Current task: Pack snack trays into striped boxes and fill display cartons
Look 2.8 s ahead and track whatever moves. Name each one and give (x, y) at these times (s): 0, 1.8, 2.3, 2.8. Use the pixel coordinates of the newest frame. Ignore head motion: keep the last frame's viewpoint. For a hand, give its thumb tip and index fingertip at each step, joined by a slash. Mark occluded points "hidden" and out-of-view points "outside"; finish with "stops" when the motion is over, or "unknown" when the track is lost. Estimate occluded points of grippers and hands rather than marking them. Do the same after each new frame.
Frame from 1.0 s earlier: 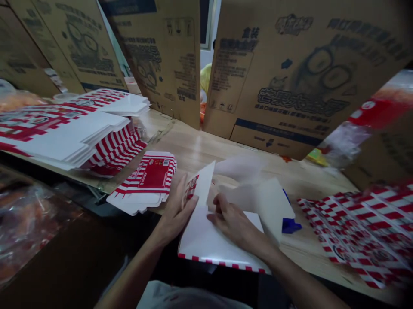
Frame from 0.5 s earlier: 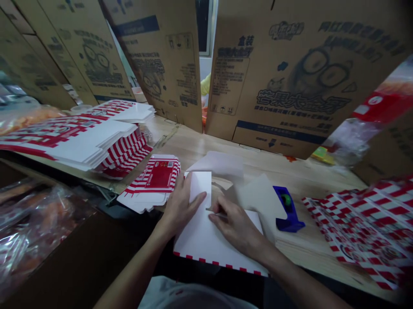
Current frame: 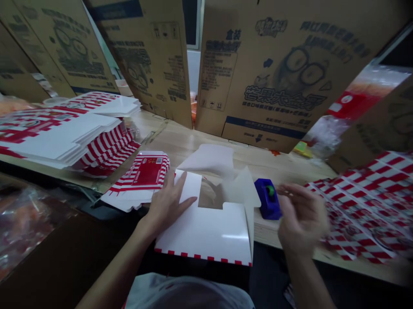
red and white display carton with lid: (210, 219) (203, 216) (210, 230) (206, 231)
left hand: (192, 195)/(185, 174) (194, 208)/(187, 178) (193, 196)/(189, 178) (190, 190)/(190, 181)
right hand: (273, 201)/(281, 189) (211, 208)/(203, 178) (208, 207)/(203, 177) (213, 207)/(205, 183)

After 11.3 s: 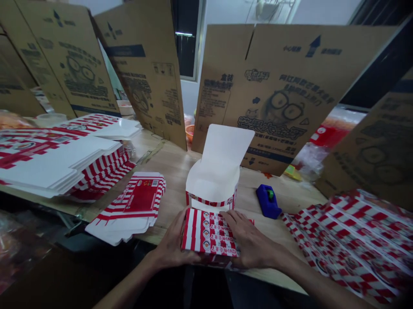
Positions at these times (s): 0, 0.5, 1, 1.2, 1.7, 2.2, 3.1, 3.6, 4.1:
red and white display carton with lid: (214, 182) (214, 182) (216, 195) (219, 196) (221, 195) (224, 202) (221, 198) (221, 198) (226, 193)
stack of red striped snack boxes: (214, 233) (211, 154) (221, 173) (217, 183) (217, 191) (217, 199) (220, 199) (219, 201) hidden
right hand: (231, 257)/(219, 214) (231, 178)/(241, 140) (233, 179)/(230, 157) (227, 185)/(222, 168) (225, 198)/(219, 180) (230, 209)/(220, 186) (213, 180)/(218, 191) (212, 184)/(219, 197) unknown

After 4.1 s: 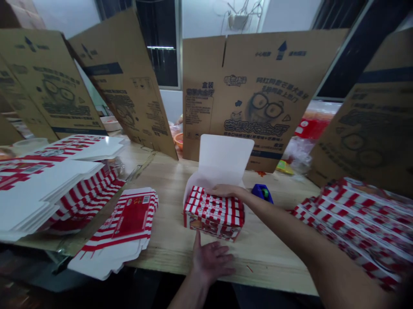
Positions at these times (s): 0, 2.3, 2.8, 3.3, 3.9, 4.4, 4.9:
stack of red striped snack boxes: (368, 210) (378, 220) (397, 217) (336, 288) (214, 266) (209, 267) (205, 251)

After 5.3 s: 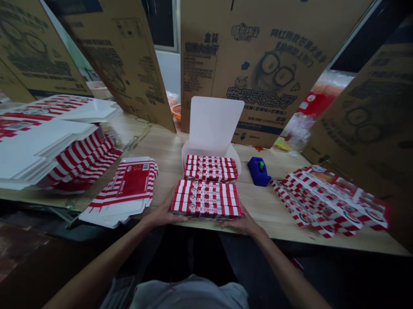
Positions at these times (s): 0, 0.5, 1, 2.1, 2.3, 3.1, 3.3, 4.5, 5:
red and white display carton with lid: (211, 159) (211, 159) (211, 159) (211, 159) (211, 159) (211, 159) (211, 159) (212, 169) (211, 169)
stack of red striped snack boxes: (206, 200) (207, 201) (207, 201) (202, 203) (203, 202) (200, 203) (199, 202) (216, 138) (213, 142)
left hand: (186, 219)/(184, 186) (188, 217)/(184, 187) (189, 217)/(183, 183) (188, 221)/(186, 190) (188, 223)/(185, 190) (185, 220)/(177, 188) (186, 219)/(179, 189) (230, 174)/(217, 162) (230, 177)/(216, 163)
right hand: (221, 226)/(225, 193) (220, 226)/(222, 197) (234, 231)/(232, 182) (219, 226)/(207, 184) (219, 223)/(206, 185) (217, 221)/(207, 186) (213, 220)/(205, 187) (223, 137)/(211, 124) (222, 139)/(210, 128)

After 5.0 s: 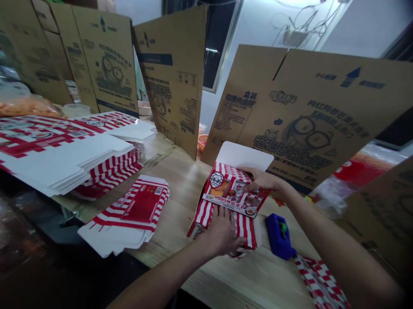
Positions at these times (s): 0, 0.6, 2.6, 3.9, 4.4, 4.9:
red and white display carton with lid: (226, 219) (227, 221) (226, 221) (218, 227) stops
stack of red striped snack boxes: (236, 190) (236, 190) (228, 201) hidden hidden hidden
left hand: (247, 238)/(232, 213) (246, 242)/(233, 215) (214, 190)/(216, 189) (209, 205)/(207, 193) (202, 242)/(210, 212) (206, 241)/(209, 217)
right hand: (246, 190)/(234, 173) (244, 193)/(238, 170) (266, 206)/(252, 197) (243, 218)/(241, 205) (225, 257)/(231, 224) (224, 252)/(228, 226)

